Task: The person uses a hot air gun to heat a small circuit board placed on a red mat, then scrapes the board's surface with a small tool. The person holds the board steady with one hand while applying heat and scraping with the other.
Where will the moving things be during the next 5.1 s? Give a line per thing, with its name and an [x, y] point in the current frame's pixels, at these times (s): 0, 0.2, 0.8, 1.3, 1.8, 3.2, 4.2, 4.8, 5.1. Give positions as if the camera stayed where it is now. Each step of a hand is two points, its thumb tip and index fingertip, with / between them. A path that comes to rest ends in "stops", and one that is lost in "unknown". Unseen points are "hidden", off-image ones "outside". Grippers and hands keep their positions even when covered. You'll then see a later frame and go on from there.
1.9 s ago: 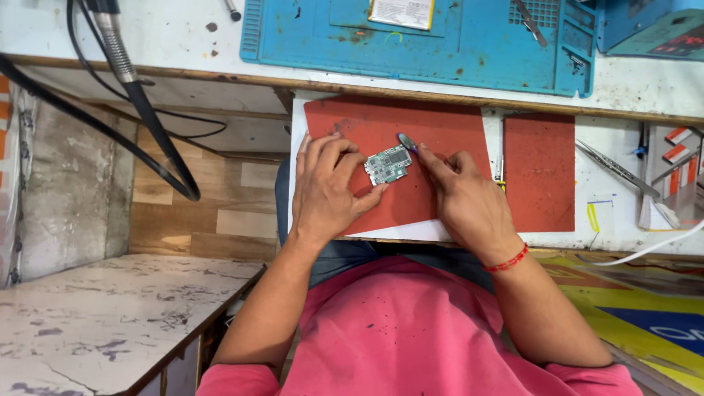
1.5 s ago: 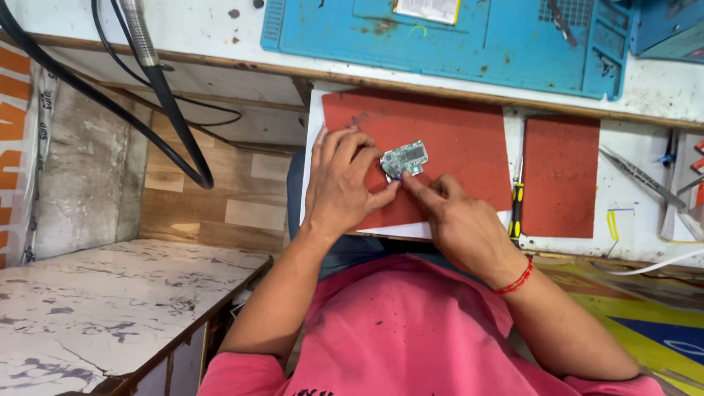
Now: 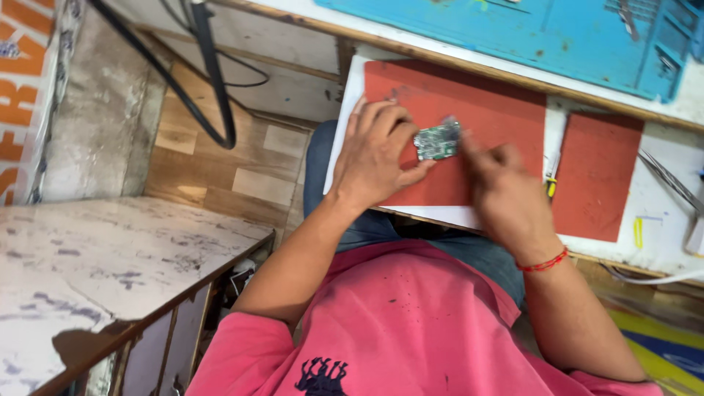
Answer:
small cleaning brush: [454, 130] [468, 127] [441, 149] [454, 140] [463, 133] [451, 134] [463, 123] [455, 143] [443, 153]
small green circuit board: [437, 142] [444, 143] [448, 136] [449, 137] [450, 137] [446, 139] [443, 137] [453, 138] [456, 142]
left hand: [428, 167]/[416, 131] [432, 166]/[420, 133] [431, 163]/[424, 128] [434, 161]/[423, 128] [440, 161]/[428, 128] [433, 162]/[421, 130] [435, 161]/[422, 129] [439, 162]/[431, 127] [440, 165]/[433, 128]
right hand: [472, 173]/[459, 140] [483, 182]/[468, 145] [479, 181]/[460, 141] [481, 177]/[466, 136] [486, 175]/[472, 134] [475, 177]/[454, 139] [482, 184]/[467, 141] [485, 179]/[469, 135] [486, 185]/[461, 142]

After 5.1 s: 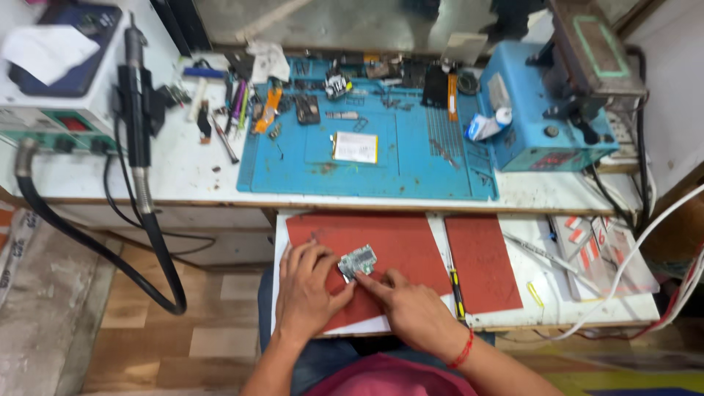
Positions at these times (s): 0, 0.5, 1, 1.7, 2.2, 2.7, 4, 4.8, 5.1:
small cleaning brush: [352, 272] [354, 273] [362, 263] [363, 248] [365, 243] [361, 256] [355, 268] [367, 244] [370, 249]
right hand: [392, 288]/[363, 260] [396, 289]/[368, 260] [400, 285]/[373, 252] [393, 286]/[372, 255] [398, 279]/[373, 250] [396, 285]/[370, 254] [388, 286]/[362, 259] [395, 284]/[372, 258] [397, 284]/[377, 255]

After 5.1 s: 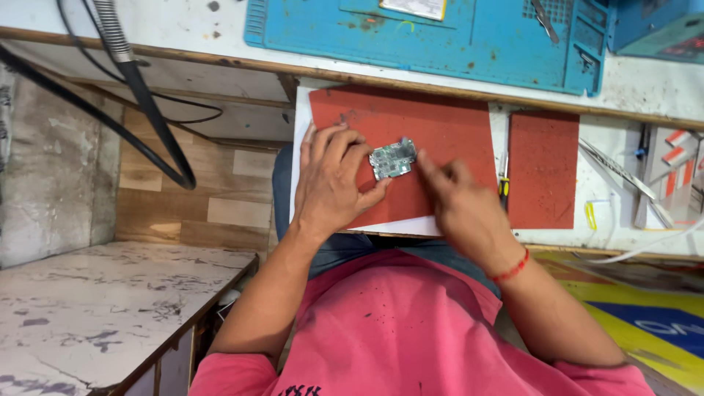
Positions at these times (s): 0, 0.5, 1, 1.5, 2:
small cleaning brush: [411, 150] [415, 144] [388, 172] [388, 170] [388, 165]
right hand: [436, 194]/[419, 158] [441, 190]/[426, 153] [430, 197]/[408, 164] [430, 205]/[400, 167] [426, 199]/[402, 163]

